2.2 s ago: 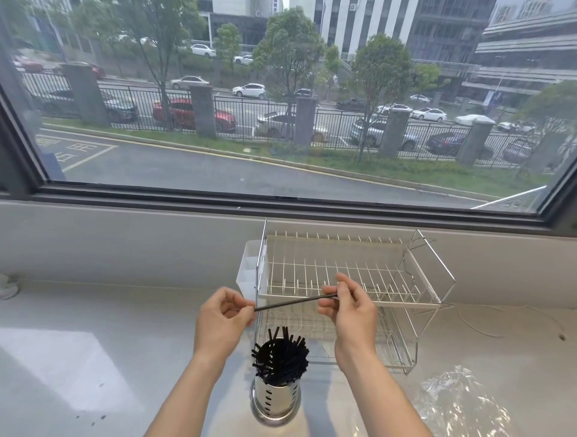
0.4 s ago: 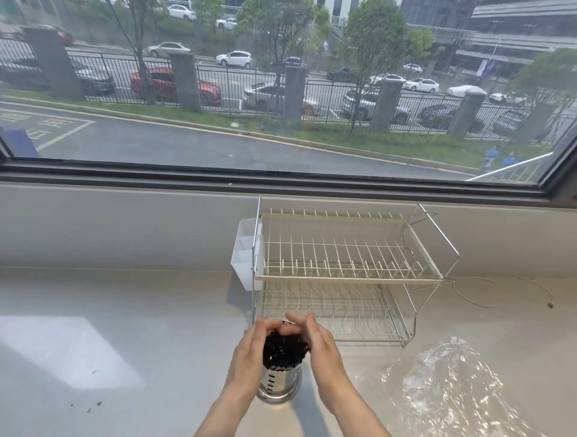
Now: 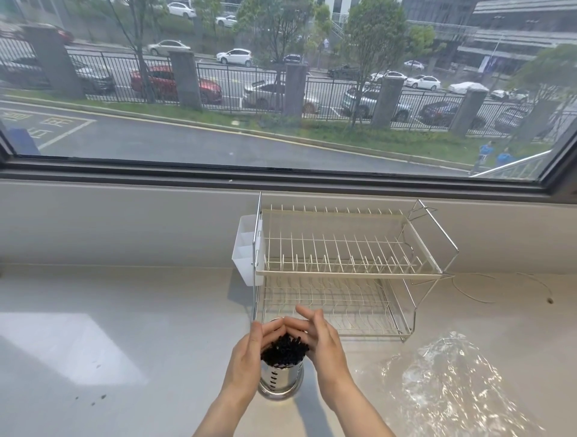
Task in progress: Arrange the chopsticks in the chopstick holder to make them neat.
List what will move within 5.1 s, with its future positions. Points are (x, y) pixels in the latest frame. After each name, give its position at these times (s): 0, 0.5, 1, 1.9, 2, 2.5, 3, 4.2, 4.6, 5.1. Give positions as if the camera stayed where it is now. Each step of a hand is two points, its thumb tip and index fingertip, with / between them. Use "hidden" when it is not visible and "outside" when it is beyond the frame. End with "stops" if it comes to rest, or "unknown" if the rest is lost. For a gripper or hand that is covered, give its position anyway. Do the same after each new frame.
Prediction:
black chopstick: hidden hidden hidden (323, 291) (322, 284) (266, 283) hidden hidden hidden hidden
black chopstick: hidden hidden hidden hidden hidden hidden hidden (291, 302) (295, 314) (303, 300)
left hand: (257, 319)/(284, 320) (253, 317)/(275, 319) (278, 355)/(282, 345) (283, 309)/(282, 302) (285, 306)/(287, 302) (241, 262)/(234, 262) (276, 331)/(277, 323) (266, 309)/(278, 299) (280, 312)/(289, 310) (263, 263)/(268, 260)
right hand: (315, 311)/(294, 309) (316, 310)/(299, 310) (312, 339)/(305, 328) (358, 265)/(358, 259) (363, 263)/(365, 258) (331, 313)/(325, 310) (296, 321)/(290, 311) (301, 284)/(300, 284) (306, 304)/(301, 303) (323, 286)/(320, 284)

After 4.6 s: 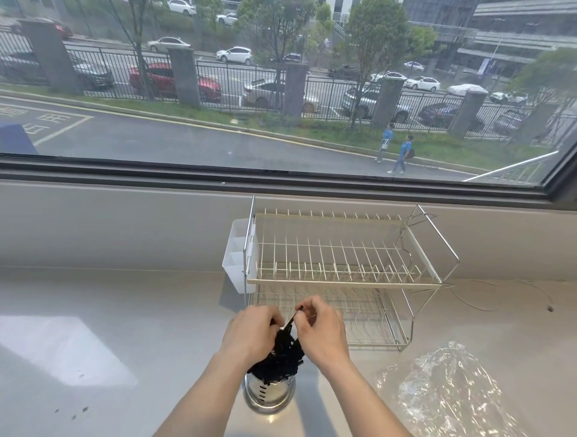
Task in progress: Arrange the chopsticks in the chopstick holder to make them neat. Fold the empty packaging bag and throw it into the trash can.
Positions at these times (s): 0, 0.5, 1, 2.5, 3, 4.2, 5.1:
black chopstick: (288, 325) (296, 311) (282, 298) (285, 330) hidden hidden hidden
black chopstick: hidden (264, 299) (292, 269) hidden hidden hidden hidden
clear plastic packaging bag: (449, 396) (449, 396) (449, 396) (449, 396) (449, 396) (463, 433) (537, 378)
left hand: (272, 322)/(282, 319) (254, 272)/(259, 269) (259, 291)/(251, 298) (245, 341)/(253, 327) (253, 328)/(254, 330) (429, 394)/(413, 366) (464, 315)/(463, 315)
right hand: (299, 314)/(294, 313) (317, 296)/(314, 294) (314, 272)/(311, 272) (286, 320)/(278, 316) (312, 316)/(303, 308) outside outside

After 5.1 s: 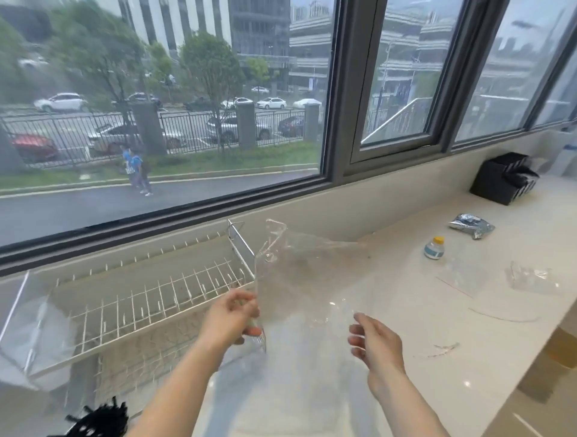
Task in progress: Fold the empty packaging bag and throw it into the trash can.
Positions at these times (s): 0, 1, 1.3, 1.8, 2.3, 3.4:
clear plastic packaging bag: (307, 324) outside outside (219, 379) (506, 436) outside
left hand: (255, 300)/(256, 301) outside outside (154, 371)/(160, 333) (403, 435)/(411, 414) outside
right hand: (355, 320)/(352, 324) (123, 282)/(177, 253) (146, 305)/(186, 258) (320, 358)/(319, 346) outside outside

